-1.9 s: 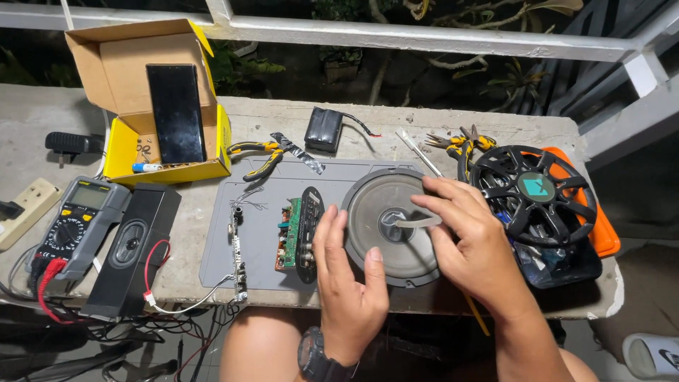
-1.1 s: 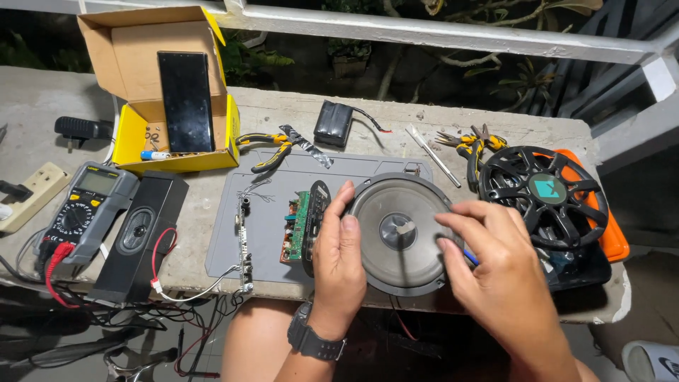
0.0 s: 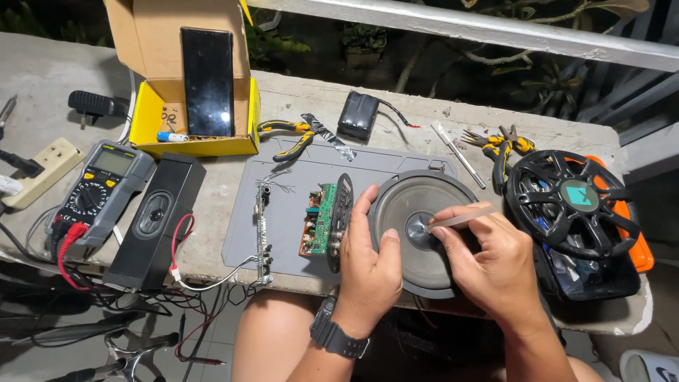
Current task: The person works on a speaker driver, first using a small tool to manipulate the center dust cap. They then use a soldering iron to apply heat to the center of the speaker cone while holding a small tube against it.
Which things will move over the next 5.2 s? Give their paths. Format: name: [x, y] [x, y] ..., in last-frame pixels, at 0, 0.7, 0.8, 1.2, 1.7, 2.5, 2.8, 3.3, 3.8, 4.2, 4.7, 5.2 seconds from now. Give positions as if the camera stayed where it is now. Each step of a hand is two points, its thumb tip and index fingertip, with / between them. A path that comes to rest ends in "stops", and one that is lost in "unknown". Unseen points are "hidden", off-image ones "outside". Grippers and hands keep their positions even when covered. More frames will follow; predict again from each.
round gray speaker driver: [422, 230] [423, 231] [423, 232] [422, 232] [424, 231] [432, 240] [437, 246] stops
translucent glue stick: [463, 218] [464, 218] [463, 217] [454, 204] [442, 216] [446, 233] [446, 233] [448, 234] [416, 215] [433, 216] [431, 237] [470, 213]
left hand: [388, 233]/[372, 189] [390, 234]/[373, 190] [393, 233]/[373, 190] [397, 238]/[372, 189] [394, 236]/[374, 187] [395, 211]/[401, 177] [406, 198]/[412, 183] [399, 236]/[415, 203] [392, 240]/[409, 206] [393, 240]/[415, 206] [410, 231]/[425, 211] [400, 238]/[425, 213]
right hand: [438, 227]/[438, 225] [438, 227]/[437, 222] [435, 228]/[437, 224] [433, 224]/[441, 233] [447, 223]/[436, 221] [488, 240]/[476, 225] [483, 254]/[481, 240] [444, 254]/[439, 216] [441, 243]/[439, 234] [449, 236]/[448, 228] [438, 243]/[441, 243] [445, 240]/[491, 174]

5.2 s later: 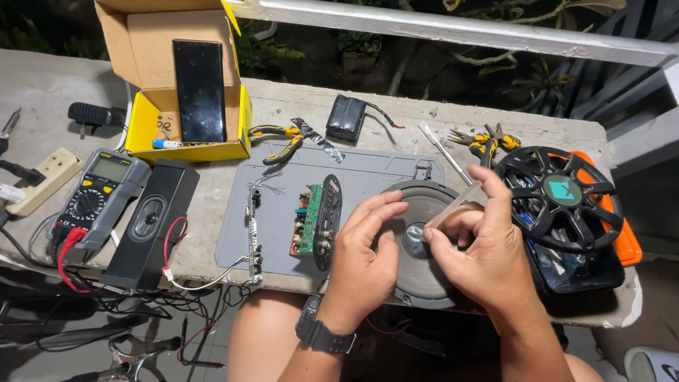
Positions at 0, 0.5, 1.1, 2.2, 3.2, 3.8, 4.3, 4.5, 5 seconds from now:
translucent glue stick: [452, 208] [430, 208] [449, 202] [463, 197] [497, 185] [498, 191] [494, 189] [495, 187] [482, 190]
left hand: [384, 234]/[408, 209] [382, 235]/[407, 209] [380, 236]/[406, 207] [379, 234]/[402, 205] [410, 234]/[407, 235] [412, 230]/[409, 232] [413, 225]/[411, 228] [411, 220]/[410, 222] [362, 226]/[357, 232]
right hand: [429, 236]/[472, 170] [428, 255]/[412, 235] [425, 237]/[420, 231] [431, 228]/[426, 225] [458, 225]/[457, 226] [462, 228]/[456, 228] [458, 227]/[453, 225] [458, 228]/[453, 225] [472, 236]/[460, 234]

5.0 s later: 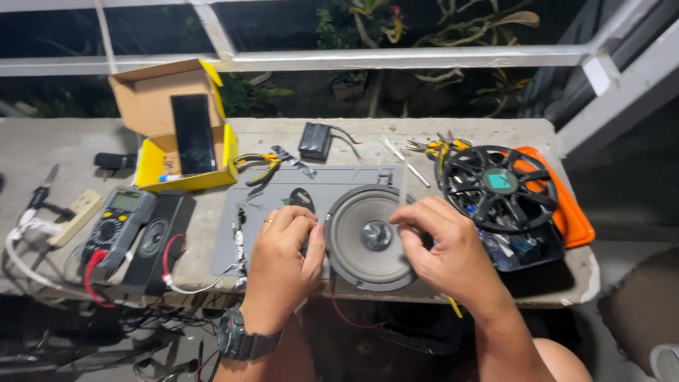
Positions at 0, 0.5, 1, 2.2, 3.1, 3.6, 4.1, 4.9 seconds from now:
translucent glue stick: [403, 187] [401, 184] [371, 226] outside hidden hidden outside [349, 210]
black and white soldering iron: [38, 197] [38, 197] [38, 197] [38, 197] [38, 205] outside [294, 326] [506, 249]
left hand: [317, 228]/[315, 234] [345, 167]/[339, 163] [345, 273]/[349, 222] [19, 367]/[21, 381] [32, 227]/[22, 250] outside outside [361, 208]/[361, 206]
right hand: [406, 226]/[393, 225] [394, 227]/[385, 219] [375, 280]/[368, 257] [156, 361]/[166, 377] [160, 329]/[160, 334] [165, 338]/[120, 329] outside [519, 260]/[536, 255]

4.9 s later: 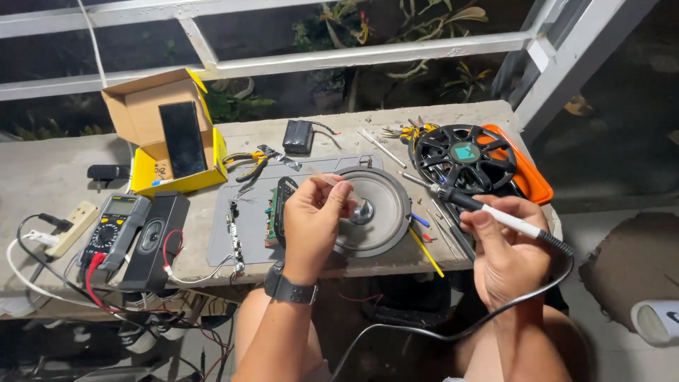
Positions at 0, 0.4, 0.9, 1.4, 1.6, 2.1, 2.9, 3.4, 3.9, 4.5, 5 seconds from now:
translucent glue stick: [335, 186] [342, 187] [339, 185] [349, 190] [349, 191] [373, 210] [421, 249] stops
black and white soldering iron: [477, 207] [460, 227] [449, 234] [450, 231] [449, 231] [458, 235] [490, 236] [486, 236] [485, 237] [492, 236] [496, 236]
left hand: [346, 182]/[345, 182] [350, 192]/[350, 177] [350, 192]/[352, 193] [359, 195]/[353, 196] [358, 196]/[353, 194] [368, 237]/[389, 215] [392, 268]/[367, 213] [393, 265]/[373, 214] [393, 266]/[370, 223] [389, 269]/[373, 218] [368, 235]/[358, 208]
right hand: [486, 210]/[500, 205] [450, 227]/[468, 223] [445, 232]/[454, 230] [448, 228]/[457, 224] [445, 227]/[454, 224] [429, 244]/[435, 222] [442, 253]/[455, 249] [440, 254]/[451, 250] [439, 255]/[451, 251] [443, 253]/[458, 250] [445, 252]/[462, 249]

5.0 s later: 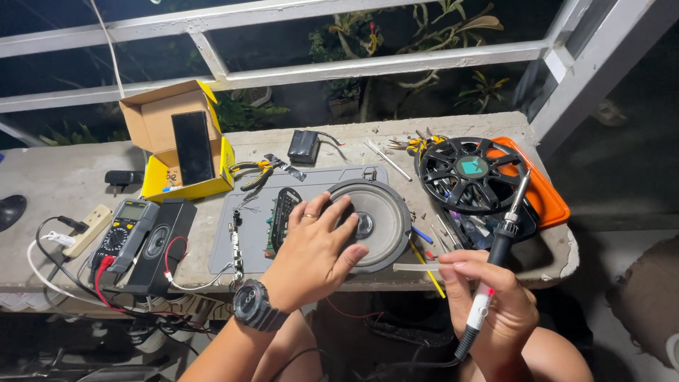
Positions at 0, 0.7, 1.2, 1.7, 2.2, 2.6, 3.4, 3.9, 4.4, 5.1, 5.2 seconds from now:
translucent glue stick: [417, 267] [414, 268] [415, 269] [416, 268] [414, 267] [417, 268] [412, 260] [333, 195] [343, 197] stops
black and white soldering iron: [496, 257] [492, 256] [492, 257] [494, 258] [491, 257] [495, 257] [489, 252] [467, 251] [440, 262] [428, 253] [428, 253]
left hand: [365, 248]/[357, 220] [348, 222]/[353, 224] [353, 210]/[347, 221] [355, 217]/[349, 219] [352, 218]/[352, 220] [337, 202]/[327, 204] [383, 279]/[383, 236] [345, 204]/[343, 206] [352, 210]/[350, 205] [351, 203]/[347, 209] [351, 203]/[343, 212]
right hand: [441, 272]/[458, 270] [440, 272]/[455, 271] [438, 272]/[455, 271] [439, 271]/[456, 272] [436, 271]/[453, 270] [441, 272]/[457, 272] [436, 263]/[451, 262] [462, 275]/[461, 227] [424, 268]/[430, 246] [417, 251]/[418, 237] [417, 251]/[418, 238]

